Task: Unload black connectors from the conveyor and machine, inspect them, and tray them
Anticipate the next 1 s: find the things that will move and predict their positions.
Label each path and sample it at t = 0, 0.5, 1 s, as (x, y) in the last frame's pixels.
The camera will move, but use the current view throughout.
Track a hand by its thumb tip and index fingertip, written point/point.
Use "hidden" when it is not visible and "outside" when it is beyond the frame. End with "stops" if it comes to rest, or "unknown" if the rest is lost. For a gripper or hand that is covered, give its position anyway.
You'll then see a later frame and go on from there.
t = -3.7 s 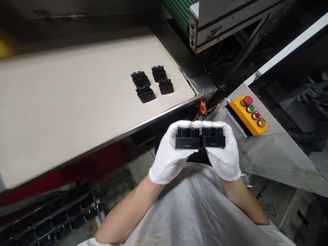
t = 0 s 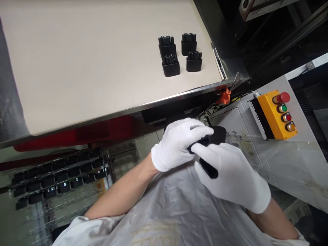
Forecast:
black plastic connector: (199, 144) (199, 144) outside
black plastic connector: (209, 167) (207, 97) (205, 35)
left hand: (207, 147)/(214, 135) (204, 148)/(212, 141) (149, 16)/(136, 8)

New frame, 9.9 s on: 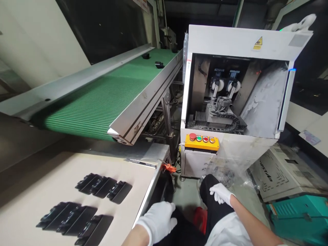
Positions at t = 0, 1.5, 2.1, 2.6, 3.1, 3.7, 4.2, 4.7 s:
left hand: (173, 221)/(173, 215) (174, 222)/(174, 212) (174, 222)/(174, 212) (174, 224)/(174, 213) (174, 224)/(174, 214) (174, 219)/(173, 210) (175, 218)/(175, 201) (172, 221)/(173, 204)

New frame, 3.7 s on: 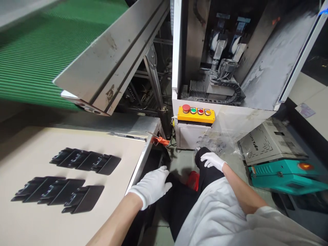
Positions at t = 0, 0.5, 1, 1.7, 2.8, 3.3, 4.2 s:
left hand: (169, 183)/(168, 176) (169, 182)/(169, 169) (167, 184)/(167, 171) (167, 187)/(166, 181) (166, 188)/(165, 181) (167, 188)/(166, 181) (170, 193)/(164, 185)
right hand: (200, 157)/(201, 158) (201, 130)/(196, 124) (198, 152)/(199, 154) (200, 151)/(201, 152) (203, 149)/(202, 150) (204, 148)/(203, 148) (203, 152)/(201, 149)

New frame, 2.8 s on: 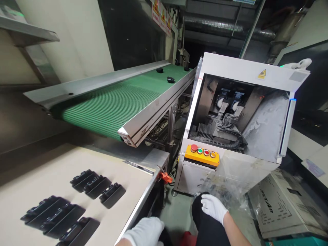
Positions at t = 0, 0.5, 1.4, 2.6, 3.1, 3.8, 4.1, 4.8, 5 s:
left hand: outside/(158, 236) outside/(159, 236) outside/(155, 242) (158, 242)/(161, 227) stops

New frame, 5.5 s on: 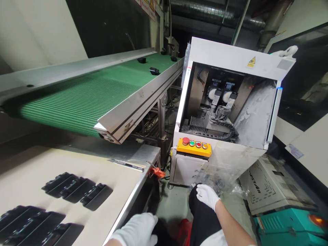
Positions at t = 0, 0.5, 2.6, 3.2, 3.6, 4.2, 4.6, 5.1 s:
left hand: (152, 237)/(155, 222) (153, 238)/(155, 224) (225, 141)/(219, 144) (223, 97)/(221, 96) (223, 97)/(221, 95) (223, 96)/(221, 94) stops
right hand: (200, 185)/(199, 186) (200, 186)/(199, 187) (228, 97)/(228, 99) stops

